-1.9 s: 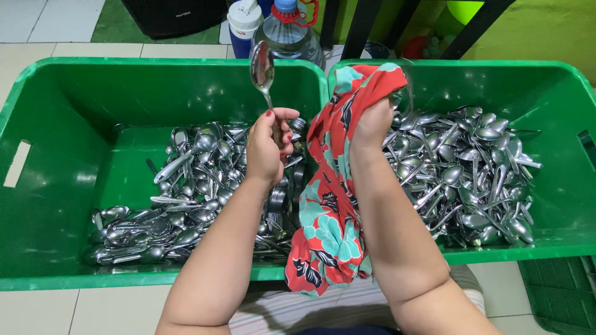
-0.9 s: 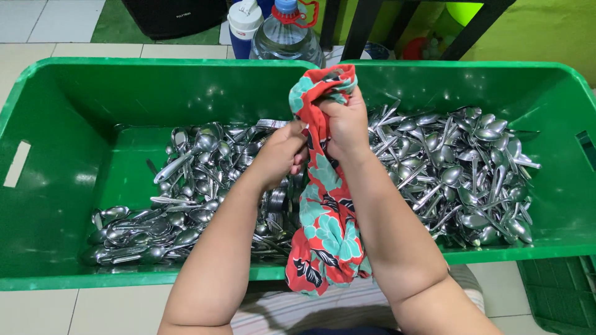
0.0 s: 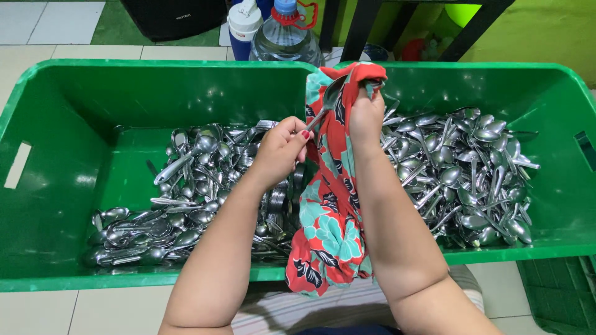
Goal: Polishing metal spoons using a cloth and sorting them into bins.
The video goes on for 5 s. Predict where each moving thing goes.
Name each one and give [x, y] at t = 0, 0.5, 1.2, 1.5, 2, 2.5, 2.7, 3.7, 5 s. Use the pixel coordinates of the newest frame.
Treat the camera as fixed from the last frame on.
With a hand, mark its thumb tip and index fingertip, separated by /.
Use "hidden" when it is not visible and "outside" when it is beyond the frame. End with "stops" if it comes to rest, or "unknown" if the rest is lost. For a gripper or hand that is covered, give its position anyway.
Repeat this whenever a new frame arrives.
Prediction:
red floral cloth: [332, 181] [325, 181] [323, 183] [331, 180] [323, 186] [326, 181] [324, 185] [318, 197] [359, 188]
metal spoon: [321, 114] [312, 107] [318, 87] [343, 86] [337, 76] [394, 55] hidden hidden hidden
left hand: [306, 132]/[312, 138] [302, 128]/[307, 135] [292, 120]/[296, 127] [300, 120]/[300, 123] [291, 113]/[285, 122] [289, 114]/[285, 114] [238, 119]/[255, 87] [293, 129]/[292, 96] [179, 175]/[175, 177]
right hand: [358, 90]/[351, 79] [340, 95]/[332, 91] [319, 105]/[317, 94] [349, 92]/[348, 84] [299, 111]/[305, 98] [327, 102]/[334, 83] [315, 107]/[324, 87] [296, 117]/[295, 124] [407, 95]/[406, 98]

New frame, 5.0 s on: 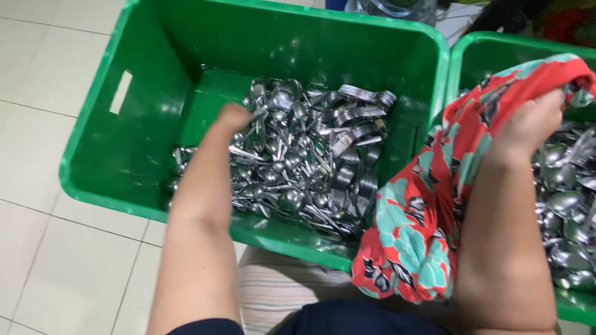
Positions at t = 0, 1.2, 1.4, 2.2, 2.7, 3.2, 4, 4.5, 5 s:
red floral cloth: [438, 177] [433, 159] [434, 161] [424, 169] [429, 176] [433, 170] [428, 164] stops
bunch of metal spoons: hidden hidden hidden hidden hidden hidden hidden [270, 128] [286, 123]
left hand: [250, 115]/[245, 117] [252, 161]/[239, 150] [245, 177]/[233, 167] [264, 189]/[257, 181] [262, 172]/[269, 163] [284, 152]/[284, 120] [298, 126]/[296, 118] [260, 120]/[247, 120] [270, 131]/[264, 133]
right hand: [552, 78]/[548, 82] [541, 38]/[524, 60] [545, 53]/[536, 57] [522, 69]/[506, 84] [529, 72]/[520, 98] [536, 67]/[522, 90] [522, 63]/[509, 65] [530, 62]/[514, 70] [530, 59]/[512, 67]

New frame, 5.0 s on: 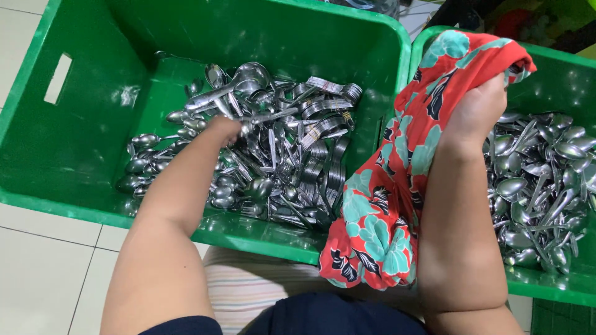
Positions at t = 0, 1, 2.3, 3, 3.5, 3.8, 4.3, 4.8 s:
bunch of metal spoons: [256, 120] [248, 140] [228, 99] [238, 106] [258, 136] [265, 135] [277, 156] [266, 156]
left hand: [239, 128]/[232, 130] [256, 136]/[243, 131] [216, 90]/[215, 88] [227, 74]/[221, 67] [256, 139]/[253, 120] [273, 125]/[260, 121] [276, 142]/[264, 123] [268, 131]/[261, 127]
right hand: [491, 60]/[475, 66] [484, 63]/[475, 81] [486, 74]/[484, 93] [484, 71]/[480, 81] [478, 69]/[476, 71] [483, 71]/[471, 81] [479, 70]/[473, 82] [472, 75]/[469, 84]

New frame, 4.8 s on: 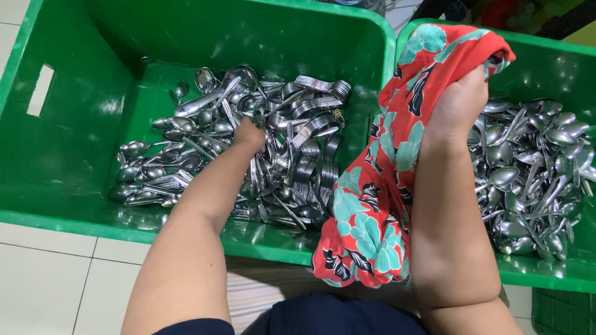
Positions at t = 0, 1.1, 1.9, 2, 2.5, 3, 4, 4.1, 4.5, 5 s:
bunch of metal spoons: [258, 156] [244, 135] [260, 143] [260, 144] [259, 109] [249, 123] [261, 142] [262, 140] [243, 97] [260, 83]
left hand: [259, 131]/[252, 128] [235, 120]/[238, 101] [258, 123]/[254, 115] [261, 128]/[255, 124] [245, 91]/[245, 85] [248, 99]/[237, 91] [248, 136]/[263, 124] [251, 134]/[262, 123] [245, 78]/[246, 60] [255, 50]/[241, 23]
right hand: [455, 66]/[452, 74] [460, 58]/[453, 67] [464, 61]/[459, 77] [465, 61]/[461, 77] [462, 59]/[461, 83] [459, 65]/[453, 71] [468, 59]/[461, 78] [468, 60]/[463, 83] [458, 62]/[448, 79] [465, 42]/[445, 40]

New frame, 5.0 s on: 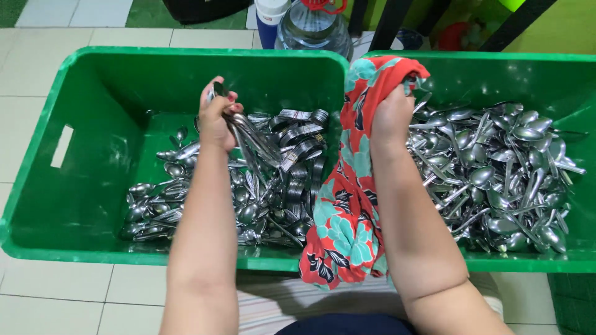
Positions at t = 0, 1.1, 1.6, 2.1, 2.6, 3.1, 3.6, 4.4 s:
red floral cloth: [354, 172] [349, 179] [348, 177] [347, 177] [352, 174] [333, 193] [333, 194] [341, 183]
bunch of metal spoons: [239, 126] [274, 133] [276, 134] [273, 136] [279, 140] [285, 140] [285, 141] [309, 142]
left hand: [232, 99]/[218, 80] [288, 108]/[281, 104] [280, 100]/[277, 98] [280, 100]/[274, 100] [291, 122]/[254, 75] [253, 135]/[258, 79] [251, 113]/[255, 90] [311, 125]/[311, 155]
right hand: [395, 71]/[380, 72] [386, 74]/[378, 82] [388, 84]/[377, 83] [388, 85]/[377, 81] [373, 77]/[380, 79] [299, 145]/[296, 118] [300, 141]/[291, 122] [330, 100]/[329, 93]

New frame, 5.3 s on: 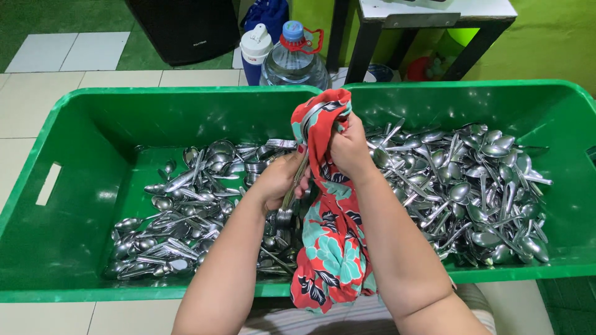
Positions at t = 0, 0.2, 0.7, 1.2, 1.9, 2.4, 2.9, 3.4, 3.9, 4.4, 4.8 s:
red floral cloth: [330, 203] [334, 200] [332, 196] [336, 191] [334, 193] [335, 196] [335, 198] [334, 197] [337, 198] [331, 200] [327, 207]
bunch of metal spoons: [304, 156] [307, 153] [313, 135] [296, 122] [296, 123] [301, 124] [295, 124] [295, 121] [293, 120] [280, 122] [272, 118]
metal spoon: hidden hidden hidden hidden hidden hidden hidden hidden [329, 125] [318, 112] [308, 112]
left hand: [301, 143]/[310, 174] [305, 155]/[314, 173] [310, 148]/[317, 163] [303, 147]/[306, 152] [313, 150]/[309, 157] [322, 151]/[316, 156] [316, 148]/[314, 156] [317, 146]/[310, 156] [315, 143]/[309, 154] [304, 140]/[301, 153] [297, 131]/[293, 142]
right hand: [315, 117]/[314, 115] [326, 112]/[324, 111] [330, 110]/[333, 99] [339, 110]/[347, 92] [321, 120]/[345, 87] [341, 107]/[340, 104] [335, 115]/[333, 112] [326, 108]/[343, 91] [360, 98]/[355, 107] [323, 114]/[324, 115] [297, 129]/[301, 127]

